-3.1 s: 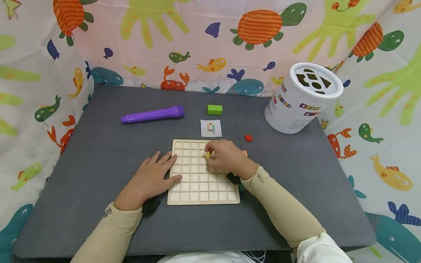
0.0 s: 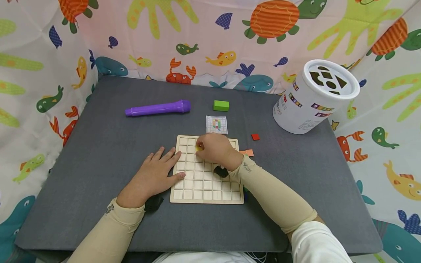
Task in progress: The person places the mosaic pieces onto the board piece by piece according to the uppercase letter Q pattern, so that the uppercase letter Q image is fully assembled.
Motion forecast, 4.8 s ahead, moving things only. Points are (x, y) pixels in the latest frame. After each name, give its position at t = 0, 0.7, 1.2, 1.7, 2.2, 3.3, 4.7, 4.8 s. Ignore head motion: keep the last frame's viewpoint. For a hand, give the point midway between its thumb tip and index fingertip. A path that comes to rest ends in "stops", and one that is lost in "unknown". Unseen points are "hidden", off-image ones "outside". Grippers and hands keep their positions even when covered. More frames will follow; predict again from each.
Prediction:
red square mosaic tile: (255, 137) (255, 137) (255, 137) (255, 137) (255, 137) (222, 146) (208, 150) (208, 150)
right hand: (200, 151) (200, 153) (201, 150) (199, 153) (201, 152) (225, 149) (235, 149) (243, 149)

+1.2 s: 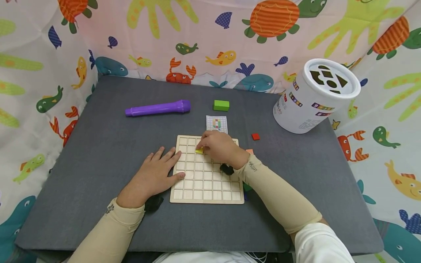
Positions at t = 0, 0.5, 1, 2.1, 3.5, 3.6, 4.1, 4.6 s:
red square mosaic tile: (255, 137) (255, 137) (255, 137) (222, 146) (208, 150) stops
right hand: (201, 150) (199, 153) (201, 152) (225, 149) (235, 149) (243, 149) (260, 171) (258, 171)

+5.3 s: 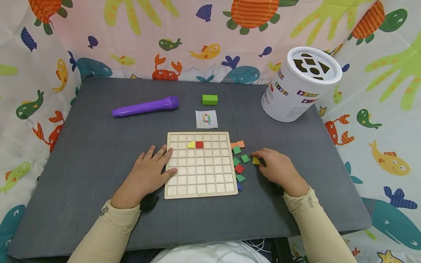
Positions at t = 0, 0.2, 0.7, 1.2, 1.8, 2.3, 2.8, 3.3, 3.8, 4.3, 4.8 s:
yellow trapezoid mosaic tile: (256, 161) (255, 160) (231, 149) (207, 145) stops
orange square mosaic tile: (241, 144) (241, 144) (241, 144) (241, 144) (241, 144) (241, 144) (239, 144) (239, 142) (240, 141) (203, 149) (190, 154)
green square mosaic tile: (237, 150) (237, 150) (237, 150) (237, 150) (237, 150) (237, 150) (237, 150) (235, 143) (233, 139) stops
right hand: (257, 160) (256, 160) (233, 150) (210, 146) (210, 147) (240, 143) (243, 149) (238, 144) (235, 140) (203, 152) (192, 156)

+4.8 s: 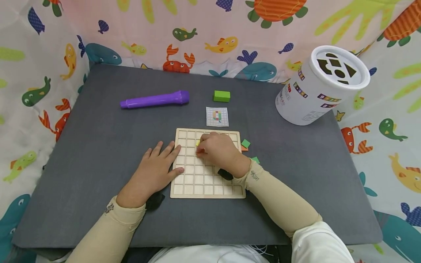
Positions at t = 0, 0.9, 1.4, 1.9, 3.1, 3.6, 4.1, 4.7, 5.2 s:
orange square mosaic tile: (244, 148) (244, 147) (244, 147) (245, 146) (220, 157) (205, 160) (198, 161) stops
right hand: (200, 155) (243, 151) (247, 150) (247, 149) (221, 159) (206, 162) (200, 164) (249, 145) (246, 165)

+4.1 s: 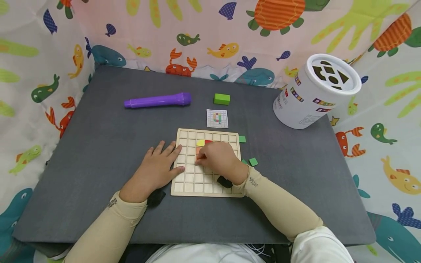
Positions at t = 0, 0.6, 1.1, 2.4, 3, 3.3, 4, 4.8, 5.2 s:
green quarter-circle mosaic tile: (244, 161) (244, 161) (244, 164) (240, 162) (201, 168) stops
green square mosaic tile: (242, 139) (242, 139) (242, 139) (242, 139) (242, 139) (242, 139) (242, 139) (243, 143) (227, 148)
right hand: (200, 163) (248, 146) (244, 165) (243, 165) (205, 170) (203, 170) (204, 167) (246, 145) (229, 150)

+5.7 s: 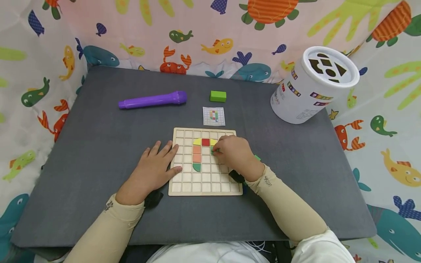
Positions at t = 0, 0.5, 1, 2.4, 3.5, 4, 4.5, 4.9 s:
green square mosaic tile: (258, 158) (255, 160) (253, 161) (217, 160) stops
green quarter-circle mosaic tile: (246, 182) (246, 182) (246, 182) hidden (248, 181) (237, 170) (218, 169) (217, 169)
right hand: (216, 153) (251, 155) (253, 162) (226, 159) (248, 180) (235, 171) (221, 169) (220, 168)

